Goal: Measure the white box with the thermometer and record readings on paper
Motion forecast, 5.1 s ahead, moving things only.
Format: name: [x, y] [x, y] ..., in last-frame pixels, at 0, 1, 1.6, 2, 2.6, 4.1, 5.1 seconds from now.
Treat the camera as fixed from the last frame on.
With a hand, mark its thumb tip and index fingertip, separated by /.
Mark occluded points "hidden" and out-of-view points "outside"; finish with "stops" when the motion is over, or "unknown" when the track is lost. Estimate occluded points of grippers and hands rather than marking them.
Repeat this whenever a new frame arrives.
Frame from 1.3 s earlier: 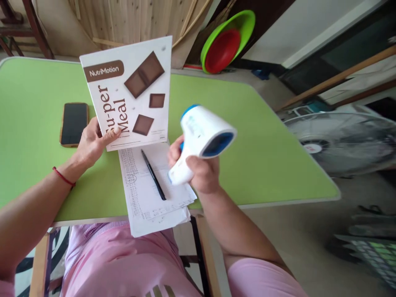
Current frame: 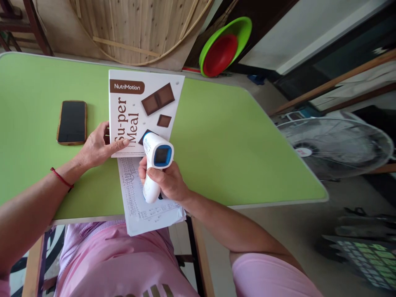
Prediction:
white NutriMotion Super Meal box: [142, 112] [142, 112] [141, 113] [139, 113] [126, 100] [145, 110] [146, 111]
white and blue infrared thermometer: [156, 161] [156, 160] [183, 146] [193, 139] [173, 145] [171, 153] [171, 153]
black pen: [153, 175] [153, 175] [153, 175] [153, 175] [153, 175] [173, 171] [174, 182]
left hand: [131, 143]/[119, 132] [132, 150]/[121, 132] [132, 145]/[121, 132] [130, 145]/[116, 131] [123, 136]/[106, 113] [130, 166]/[115, 113] [132, 167]/[118, 112]
right hand: [144, 170]/[142, 169] [142, 174]/[142, 167] [162, 160]/[167, 157] [173, 146]/[178, 146] [167, 155]/[174, 154] [146, 166]/[138, 170] [140, 179]/[142, 181]

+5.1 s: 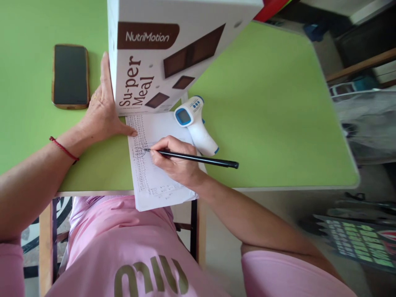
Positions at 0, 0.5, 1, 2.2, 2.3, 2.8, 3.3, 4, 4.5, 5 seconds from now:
white NutriMotion Super Meal box: [168, 56] [169, 56] [167, 55] [167, 55] [167, 55] [166, 55] [167, 55] [163, 46] [152, 34] [167, 45]
black pen: [192, 158] [194, 155] [193, 157] [199, 154] [197, 155] [200, 154] [196, 155] [202, 155] [173, 201] [176, 188]
stack of white paper sheets with notes: [161, 169] [161, 169] [161, 169] [161, 169] [161, 169] [161, 169] [161, 169] [161, 169] [164, 155] [166, 147]
left hand: [141, 139]/[125, 61] [134, 138]/[118, 53] [135, 137]/[117, 49] [134, 138]/[114, 46] [134, 138]/[115, 47] [135, 137]/[113, 45] [134, 136]/[115, 47] [139, 108]/[117, 42] [137, 103]/[113, 53] [144, 108]/[121, 59]
right hand: [150, 153]/[153, 155] [152, 152]/[155, 156] [152, 152]/[156, 157] [155, 149]/[159, 153] [155, 149]/[159, 154] [155, 149]/[161, 154] [154, 149]/[158, 154] [156, 148]/[156, 151] [158, 194]/[151, 188] [149, 192]/[149, 169]

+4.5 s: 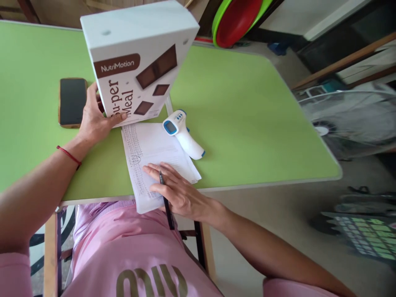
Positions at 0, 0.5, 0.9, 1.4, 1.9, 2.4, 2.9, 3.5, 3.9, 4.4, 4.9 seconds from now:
white NutriMotion Super Meal box: [136, 70] [148, 77] [144, 79] [138, 79] [132, 76] [138, 78] [135, 78] [135, 78] [136, 78] [135, 78] [140, 77]
white and blue infrared thermometer: [182, 133] [182, 133] [182, 133] [181, 118] [184, 109] [155, 125] [155, 127] [156, 127] [161, 124] [193, 99] [176, 115]
black pen: [166, 199] [166, 186] [160, 157] [124, 163] stops
left hand: [129, 119]/[108, 83] [135, 123]/[114, 87] [133, 122]/[114, 89] [130, 122]/[112, 88] [125, 105]/[112, 101] [129, 110]/[119, 102] [129, 109]/[120, 101] [129, 110]/[119, 99] [130, 109]/[120, 100] [126, 110]/[112, 99] [126, 115]/[111, 87]
right hand: [155, 197]/[148, 192] [147, 196]/[145, 174] [169, 150]/[162, 147] [173, 132]/[185, 125] [161, 135]/[159, 122] [137, 141]/[138, 137] [137, 141]/[140, 142] [140, 140]/[139, 137] [150, 137]/[146, 136] [176, 118]/[177, 116] [172, 125]/[178, 121]

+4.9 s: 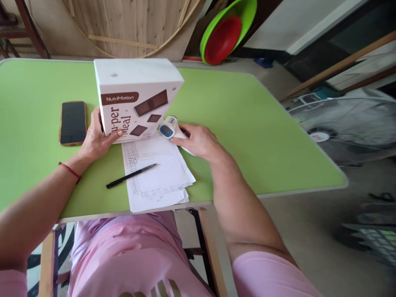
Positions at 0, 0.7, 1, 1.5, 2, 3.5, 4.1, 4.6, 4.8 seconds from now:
black pen: [131, 175] [199, 127] [180, 152] [176, 156] stops
left hand: [123, 134]/[110, 109] [131, 151]/[105, 107] [128, 151]/[110, 109] stops
right hand: [169, 140]/[174, 135] [154, 152]/[157, 153] [145, 159]/[149, 159] [143, 158]/[148, 162] [143, 159]/[149, 163] [147, 158]/[153, 162] stops

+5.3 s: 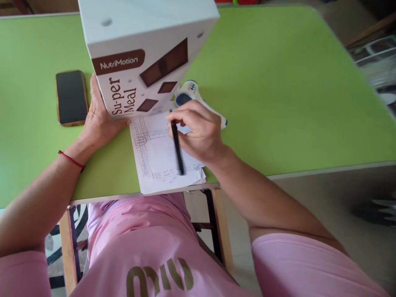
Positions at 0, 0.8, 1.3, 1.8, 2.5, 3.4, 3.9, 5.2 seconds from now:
white NutriMotion Super Meal box: [145, 62] [134, 58] [143, 69] [144, 68] [146, 68] [140, 71] [138, 66] [149, 59]
white and blue infrared thermometer: [193, 96] [188, 97] [177, 127] [167, 129] [167, 129] [203, 104] [210, 79] [197, 104]
black pen: [177, 144] [144, 141] [144, 141] [144, 141] [144, 141] [144, 141] [144, 141] [200, 125]
left hand: [131, 127]/[105, 73] [130, 107]/[111, 87] [134, 109]/[119, 105] [136, 113]/[120, 107] [137, 116]/[123, 103] [134, 115]/[120, 107] [130, 110]/[115, 98] [137, 122]/[113, 85]
right hand: [168, 124]/[165, 124] [184, 111]/[196, 107] [161, 146]/[159, 136] [150, 147]/[149, 134] [149, 146]/[152, 138] [175, 121]/[181, 113] [191, 102]/[200, 97] [164, 132]/[166, 133]

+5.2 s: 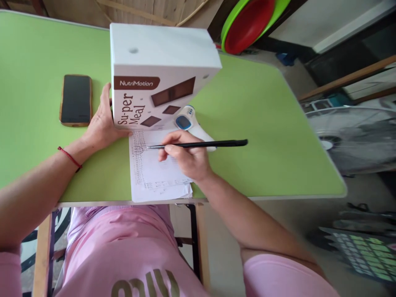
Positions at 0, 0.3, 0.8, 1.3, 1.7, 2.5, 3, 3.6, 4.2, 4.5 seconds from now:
black pen: [198, 144] [188, 151] [183, 155] [186, 153] [184, 155] [186, 155] [191, 151] [190, 151] [188, 152] [180, 158]
right hand: [163, 146]/[164, 147] [153, 151]/[159, 154] [151, 152]/[157, 157] [152, 151]/[158, 156] [151, 152]/[158, 157] [152, 151]/[160, 156] [156, 149]/[164, 154] [156, 149]/[162, 154] [155, 150]/[162, 155] [168, 140]/[162, 142]

